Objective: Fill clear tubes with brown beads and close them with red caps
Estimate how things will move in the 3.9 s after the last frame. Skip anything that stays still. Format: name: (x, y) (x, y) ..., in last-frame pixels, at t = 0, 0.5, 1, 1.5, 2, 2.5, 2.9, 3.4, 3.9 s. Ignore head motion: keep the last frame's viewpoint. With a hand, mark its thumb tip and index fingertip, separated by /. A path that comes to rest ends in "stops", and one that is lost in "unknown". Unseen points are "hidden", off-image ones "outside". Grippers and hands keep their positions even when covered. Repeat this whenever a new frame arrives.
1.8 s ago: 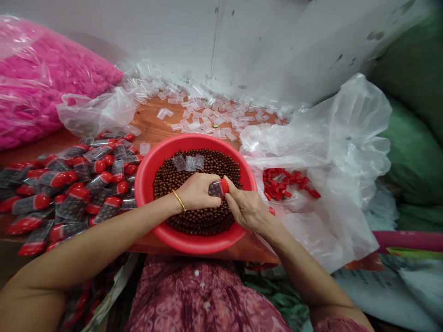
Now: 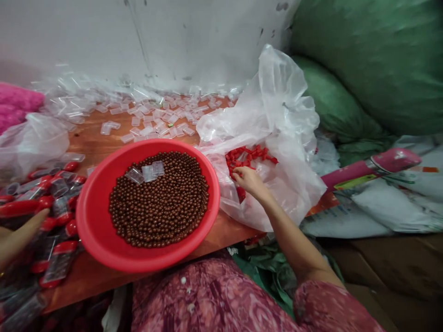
clear plastic tube: (158, 169) (158, 169) (165, 166) (172, 184) (167, 175) (171, 186) (169, 184) (170, 183) (168, 186)
red cap: hidden hidden (249, 174) (246, 172) (231, 171) (180, 172) (183, 172) (181, 168) (172, 178)
right hand: (233, 173)/(231, 174) (234, 177)/(236, 176) (244, 176)/(245, 173) (245, 179)/(246, 173) (231, 179)/(225, 172) (176, 182)/(176, 178) (177, 183)/(178, 178) (182, 169)/(177, 172) (177, 185)/(166, 173)

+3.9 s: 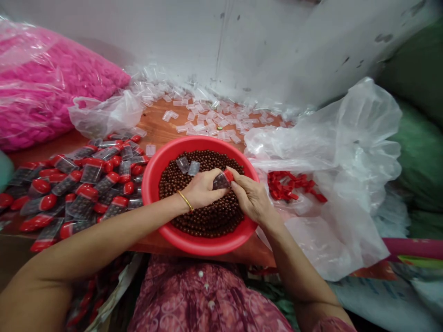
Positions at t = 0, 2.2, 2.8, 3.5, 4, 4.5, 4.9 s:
clear plastic tube: (194, 168) (196, 171) (215, 180) (212, 180) (211, 173) (223, 168) (220, 174)
red cap: hidden hidden (306, 197) (293, 194) (279, 180) (260, 167) (237, 167)
left hand: (227, 189)/(221, 187) (196, 171)/(197, 173) (218, 178)/(216, 181) (219, 185)/(214, 184) (213, 173)/(210, 175) (227, 174)/(223, 171) (229, 188)/(226, 178)

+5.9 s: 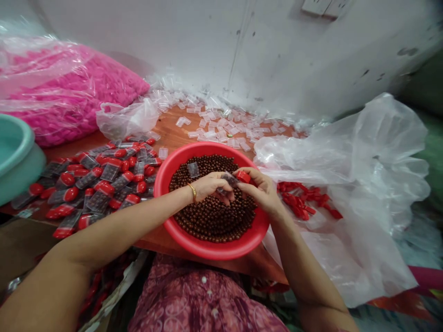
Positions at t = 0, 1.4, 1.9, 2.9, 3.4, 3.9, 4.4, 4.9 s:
clear plastic tube: (229, 181) (227, 188) (224, 187) (228, 189) (129, 156) hidden hidden hidden
clear plastic tube: (193, 169) (193, 169) (193, 169) (193, 169) (193, 169) (195, 169) (210, 195) (225, 176)
red cap: (242, 177) (231, 183) (227, 184) (234, 188) (136, 157) hidden hidden hidden
red cap: hidden hidden hidden hidden hidden (303, 203) (307, 204) (319, 208)
left hand: (232, 191)/(234, 188) (225, 198)/(225, 196) (225, 197)/(224, 196) (235, 194)/(230, 193) (135, 157)/(131, 151) (199, 173)/(187, 174) (211, 199)/(206, 201) (231, 183)/(229, 180)
right hand: (235, 183)/(235, 174) (234, 190)/(226, 173) (231, 191)/(223, 173) (279, 164)/(239, 144) (295, 207)/(298, 207) (300, 205)/(300, 207) (311, 205)/(313, 206) (329, 205)/(328, 210)

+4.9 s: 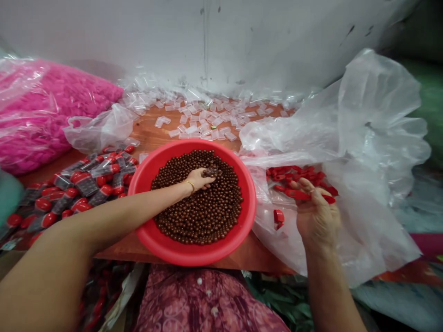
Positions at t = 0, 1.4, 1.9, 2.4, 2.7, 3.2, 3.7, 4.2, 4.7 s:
clear plastic tube: (210, 173) (207, 177) (207, 183) (205, 178) (186, 158) (181, 154) (196, 172) (198, 177) (197, 192)
red cap: (301, 195) (227, 173) (225, 178) (220, 179) (193, 187) (193, 187) (197, 164) (201, 171) (203, 191)
left hand: (216, 180)/(214, 177) (214, 189)/(212, 182) (214, 192)/(214, 186) (214, 187)/(209, 179) (193, 168)/(190, 157) (187, 164)/(186, 156) (203, 181)/(205, 171) (205, 186)/(203, 182) (200, 202)/(199, 199)
right hand: (312, 190)/(313, 194) (224, 176)/(227, 177) (231, 169)/(234, 175) (219, 178)/(223, 174) (214, 181)/(207, 179) (195, 182)/(193, 188) (203, 167)/(195, 163) (208, 177)/(197, 164) (207, 202)/(194, 181)

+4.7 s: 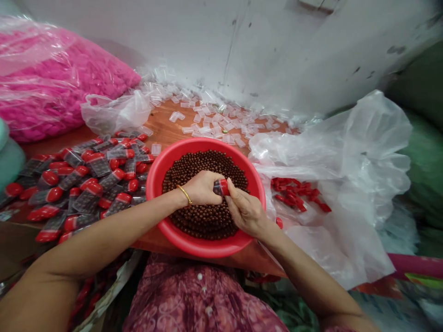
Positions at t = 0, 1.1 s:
clear plastic tube: (218, 187) (223, 195)
red cap: (224, 187) (229, 195)
right hand: (227, 198)/(225, 175) (238, 161)/(219, 157)

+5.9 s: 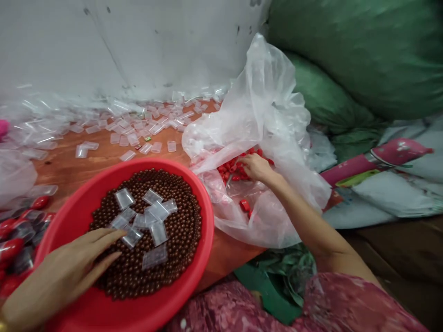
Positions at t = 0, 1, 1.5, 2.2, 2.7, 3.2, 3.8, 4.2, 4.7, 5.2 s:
clear plastic tube: hidden (147, 202) (151, 206) (163, 201) (160, 220) (164, 224) (165, 234) (172, 250) hidden hidden
red cap: (242, 166) (228, 191) (193, 205) (195, 203) (183, 197) (166, 214) (169, 231) (178, 246) hidden hidden
left hand: (110, 251)/(128, 234) (153, 219)/(155, 215) (152, 224)/(154, 228) (172, 211)/(170, 198) (169, 220)/(167, 218) (175, 235)/(173, 225) (171, 247)/(165, 248) (173, 259)/(175, 246) unknown
right hand: (244, 165)/(236, 163) (222, 199)/(220, 187) (189, 215)/(186, 200) (191, 210)/(187, 203) (181, 203)/(175, 196) (168, 220)/(157, 208) (169, 205)/(161, 216) (153, 213)/(140, 199) (221, 188)/(214, 182) (239, 206)/(241, 204)

